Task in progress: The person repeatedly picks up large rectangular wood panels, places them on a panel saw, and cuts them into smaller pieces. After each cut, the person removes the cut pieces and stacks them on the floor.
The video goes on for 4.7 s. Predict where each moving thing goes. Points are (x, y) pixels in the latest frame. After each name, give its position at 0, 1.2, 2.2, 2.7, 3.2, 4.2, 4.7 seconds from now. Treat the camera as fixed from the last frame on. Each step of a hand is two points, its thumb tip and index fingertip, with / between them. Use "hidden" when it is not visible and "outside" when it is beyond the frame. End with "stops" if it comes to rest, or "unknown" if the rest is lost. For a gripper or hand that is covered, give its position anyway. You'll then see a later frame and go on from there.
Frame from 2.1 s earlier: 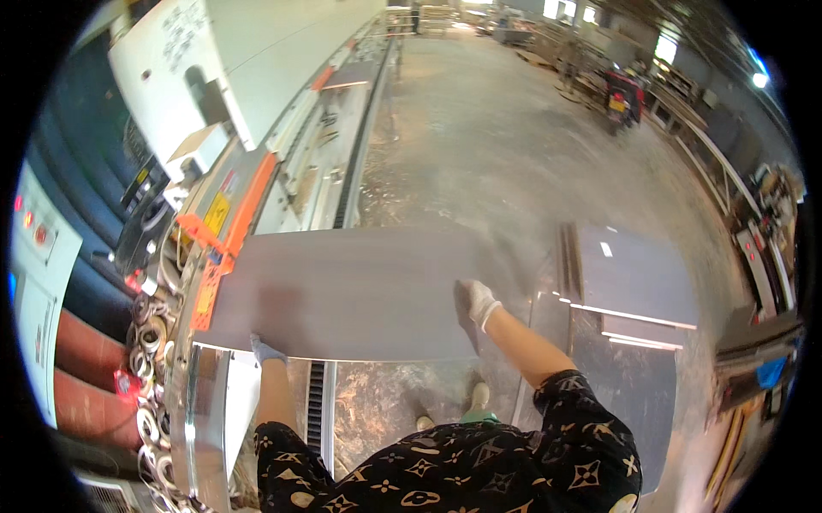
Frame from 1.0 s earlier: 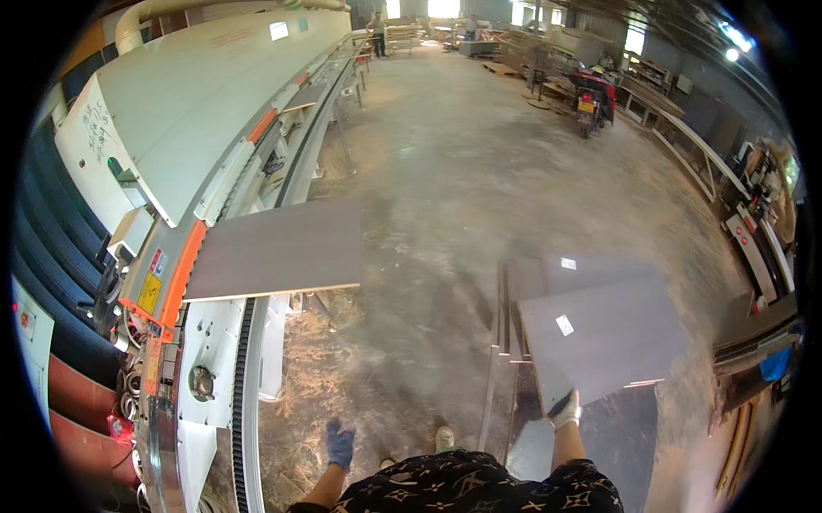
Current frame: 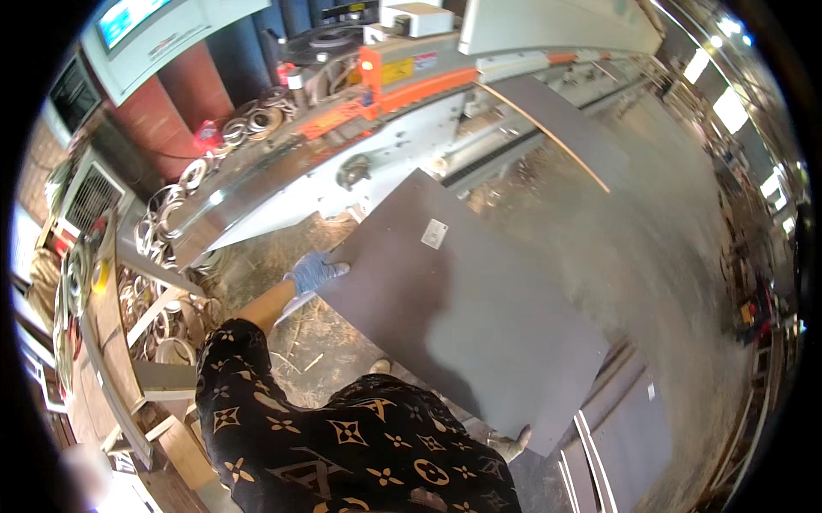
large gray wood panel: (462, 305) (413, 219) (554, 154) stops
large gray wood panel: (629, 433) (629, 433) (607, 440) (529, 412) (450, 297) (412, 247) (546, 115)
left hand: (352, 273)/(345, 268) (328, 182)/(341, 184) (461, 340)/(463, 331) (469, 349)/(461, 356) (322, 252)/(322, 256) (316, 190)/(333, 190) (333, 220)/(326, 211)
right hand: (534, 432)/(529, 415) (402, 291)/(393, 292) (570, 439)/(563, 431) (571, 491)/(563, 494) (543, 396)/(533, 393) (437, 274)/(430, 270) (568, 408)/(562, 401)

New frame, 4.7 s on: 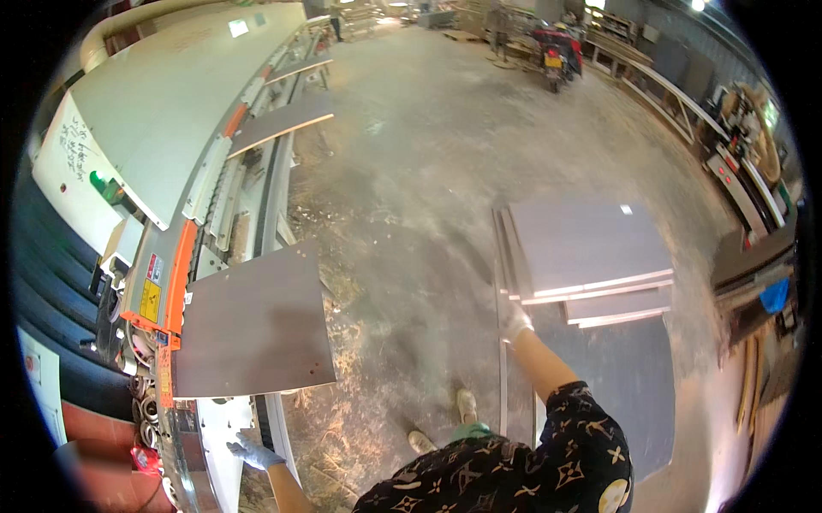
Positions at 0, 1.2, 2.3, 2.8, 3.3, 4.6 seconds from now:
large gray wood panel: (588, 244) (574, 287) (300, 413) (275, 407) (300, 346) (317, 107)
large gray wood panel: hidden hidden (596, 253) (596, 253) (596, 253) (463, 343)
left hand: (250, 421)/(241, 420) (482, 358)/(477, 356) (243, 463)/(248, 453) (229, 444)/(236, 436) (211, 388)/(220, 378) (354, 402)/(352, 408)
right hand: (532, 299)/(523, 300) (526, 352)/(518, 352) (402, 434)/(388, 439) (348, 456)/(348, 461) (325, 403)/(324, 403) (594, 362)/(576, 356)

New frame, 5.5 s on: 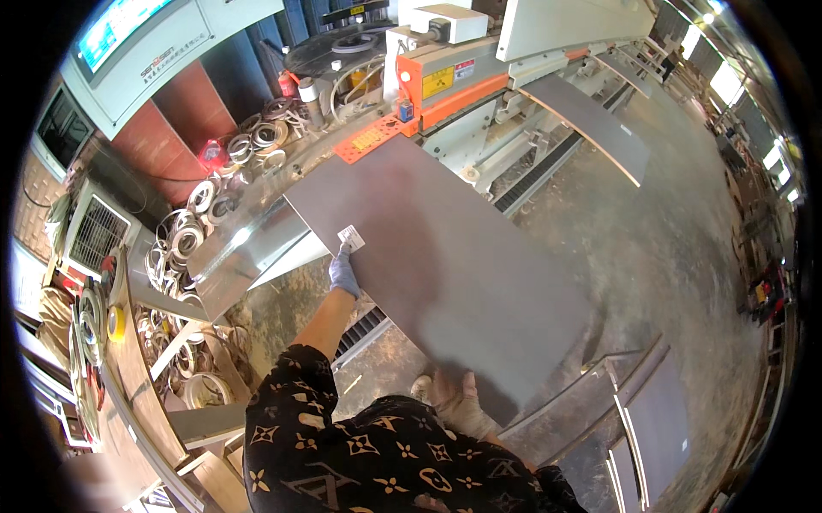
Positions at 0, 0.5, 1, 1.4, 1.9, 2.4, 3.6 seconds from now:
large gray wood panel: (437, 269) (495, 252) (664, 106) stops
large gray wood panel: (658, 423) (658, 423) (658, 423) (657, 429) (638, 420) (541, 347) (515, 259)
left hand: (347, 243)/(354, 245) (386, 198)/(402, 197) (429, 304)/(415, 285) (455, 334)/(445, 313) (566, 405)/(556, 398) (416, 309)/(406, 306) (398, 199)/(412, 201)
right hand: (473, 374)/(456, 369) (503, 327)/(485, 317) (612, 406)/(612, 427) (612, 426)/(607, 431) (571, 427)/(568, 417) (574, 450)/(568, 436) (492, 326)/(478, 320)

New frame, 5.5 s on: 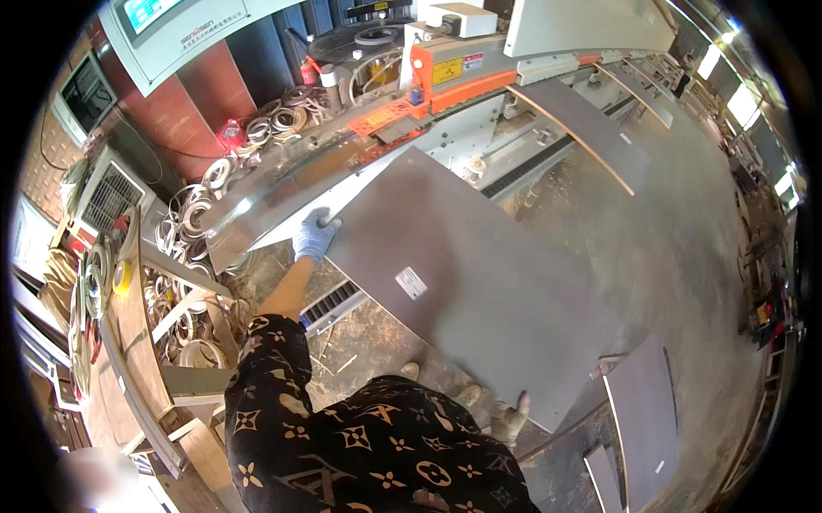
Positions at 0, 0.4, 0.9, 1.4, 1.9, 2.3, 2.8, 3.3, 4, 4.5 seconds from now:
large gray wood panel: (469, 285) (425, 240) (464, 213) (644, 86) stops
large gray wood panel: (642, 421) (642, 421) (642, 421) (642, 421) (651, 409) (620, 394) (527, 309) (450, 267) (480, 240) (595, 145)
left hand: (341, 227)/(327, 217) (355, 217)/(357, 220) (386, 186)/(398, 187) (413, 253)/(404, 232) (519, 342)/(517, 331) (530, 335)/(527, 334) (366, 259)/(359, 258) (359, 231)/(350, 231) (385, 175)/(394, 179) (418, 213)/(406, 193)
right hand: (529, 395)/(522, 381) (445, 330)/(430, 325) (465, 286)/(447, 282) (583, 368)/(573, 367) (587, 387)/(581, 383) (603, 453)/(599, 437) (570, 419)/(565, 407) (487, 373)/(476, 364) (491, 306)/(472, 299) (546, 415)/(565, 411)

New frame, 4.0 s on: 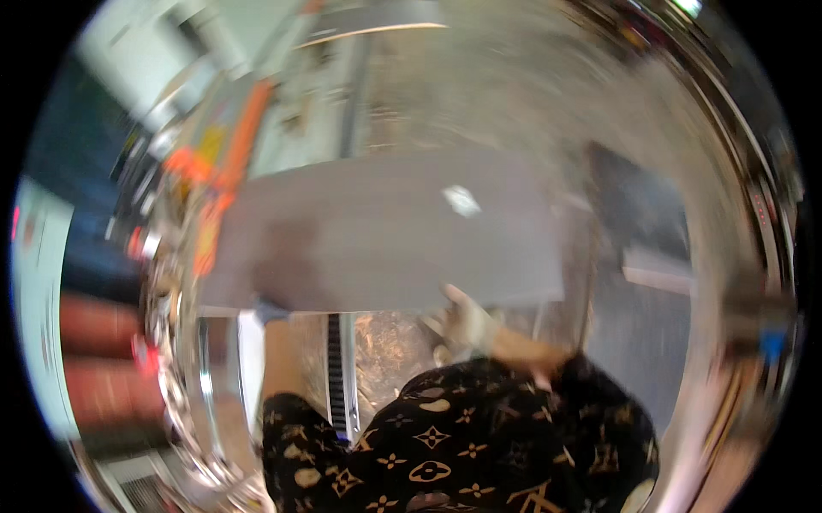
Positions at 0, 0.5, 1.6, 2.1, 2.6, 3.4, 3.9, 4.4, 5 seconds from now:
large gray wood panel: (379, 233) outside stops
narrow gray wood strip: (658, 271) (658, 271) (485, 236) (301, 202) (296, 189) (287, 176) (296, 144) (303, 38) (303, 38)
narrow gray wood strip: hidden (656, 264) (656, 264) (656, 264) (656, 264) (656, 264) (656, 264) (656, 264) (617, 243)
left hand: (262, 274)/(271, 266) (315, 279)/(290, 275) (418, 221)/(420, 224) (272, 217)/(273, 218) (266, 214)/(270, 223) (259, 205)/(264, 205) (266, 172)/(271, 176) (364, 181)/(349, 174) (523, 234)/(508, 227)
right hand: (446, 282)/(426, 291) (571, 292)/(580, 272) (551, 264)/(542, 228) (375, 223)/(359, 195) (347, 210)/(334, 186) (344, 206)/(333, 183) (348, 168)/(339, 145) (583, 239)/(590, 217) (600, 250)/(609, 228)

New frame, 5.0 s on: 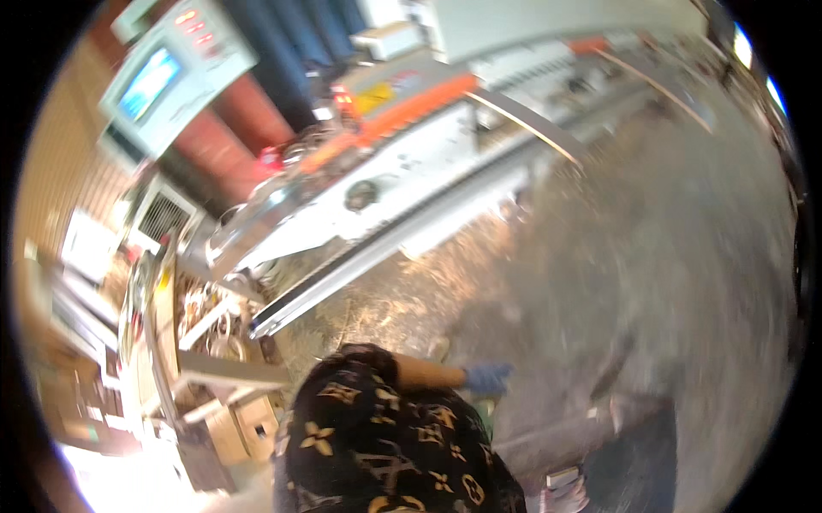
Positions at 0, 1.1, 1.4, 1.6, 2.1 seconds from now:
narrow gray wood strip: (563, 491) (354, 192) (363, 187) stops
left hand: (503, 391)/(509, 373) (369, 188)/(373, 189) stops
right hand: (550, 477)/(582, 472) (387, 235)/(396, 202) (381, 220)/(392, 190) (379, 217)/(389, 188) (376, 217)/(387, 184)

